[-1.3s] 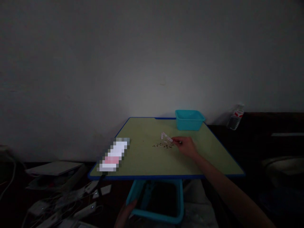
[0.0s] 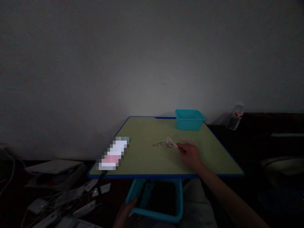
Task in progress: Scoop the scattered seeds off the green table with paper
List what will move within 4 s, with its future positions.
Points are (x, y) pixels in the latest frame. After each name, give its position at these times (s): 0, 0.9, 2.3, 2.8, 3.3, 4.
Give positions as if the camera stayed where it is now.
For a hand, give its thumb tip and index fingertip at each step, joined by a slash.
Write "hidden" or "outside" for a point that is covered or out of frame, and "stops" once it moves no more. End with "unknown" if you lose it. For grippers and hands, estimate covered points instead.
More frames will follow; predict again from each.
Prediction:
left hand: (136, 195)/(135, 190) (137, 194)/(137, 190) (136, 203)/(136, 192) unknown

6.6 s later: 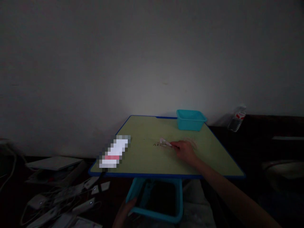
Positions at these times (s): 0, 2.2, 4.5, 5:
folded white paper: (165, 142) (161, 144) (157, 152) (136, 166)
right hand: (175, 146)/(169, 144) (171, 146)/(166, 144) (168, 152)/(163, 151) (145, 182)/(141, 172)

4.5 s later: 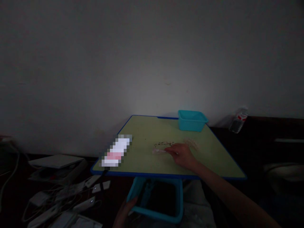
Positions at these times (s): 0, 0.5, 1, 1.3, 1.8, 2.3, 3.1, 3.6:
folded white paper: (159, 151) (137, 166) (163, 156) (177, 151) (187, 141) (181, 152) (183, 140) (171, 134)
right hand: (170, 152)/(164, 151) (147, 181)/(143, 172) (173, 170)/(168, 162) (189, 165)/(181, 157) (194, 149)/(189, 144) (190, 163)/(184, 155) (189, 147)/(185, 144) (179, 138)/(175, 136)

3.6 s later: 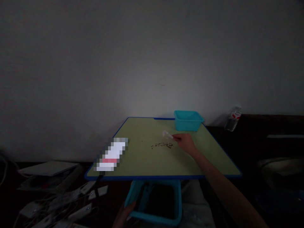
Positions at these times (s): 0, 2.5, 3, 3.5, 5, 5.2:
folded white paper: (168, 136) (163, 144) (163, 145) (163, 145) (172, 141) (172, 141)
right hand: (176, 138)/(171, 137) (172, 146)/(167, 145) (171, 147)/(167, 145) (172, 147)/(167, 145) (181, 143)/(177, 141) (181, 142)/(177, 141)

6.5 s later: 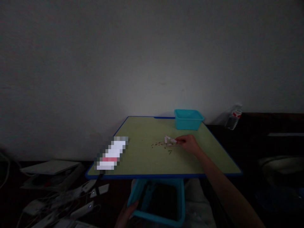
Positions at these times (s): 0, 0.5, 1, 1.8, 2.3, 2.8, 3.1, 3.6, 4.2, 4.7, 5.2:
folded white paper: (170, 140) (169, 142) (168, 142) (167, 154) (164, 166) (171, 130) (170, 134) (168, 137) (167, 138) (168, 138) (176, 141)
turquoise tub with dark contents: (158, 200) (158, 200) (158, 200) (162, 200) (163, 199) (162, 197) (162, 197) (164, 197) (167, 198) stops
left hand: (137, 195)/(138, 187) (138, 197)/(138, 194) (138, 197)/(138, 193) (141, 197)/(141, 191) (141, 198)/(141, 195) (139, 185)/(142, 182) (141, 182)/(143, 181) (144, 196)/(143, 194) (147, 196)/(147, 193) stops
right hand: (179, 142)/(174, 141) (178, 143)/(173, 142) (177, 143)/(172, 142) (177, 158)/(171, 157) (176, 170)/(170, 168) (178, 135)/(175, 133) (178, 139)/(174, 136) (177, 142)/(172, 139) (176, 142)/(171, 139) (177, 142)/(173, 139) (187, 147)/(182, 144)

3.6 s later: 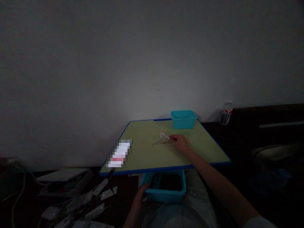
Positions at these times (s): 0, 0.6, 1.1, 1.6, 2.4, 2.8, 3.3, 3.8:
folded white paper: (164, 136) (164, 136) (165, 137) (172, 139) stops
right hand: (172, 139)/(168, 137) (172, 139)/(168, 138) (173, 139)/(169, 137) (181, 143)/(177, 140) stops

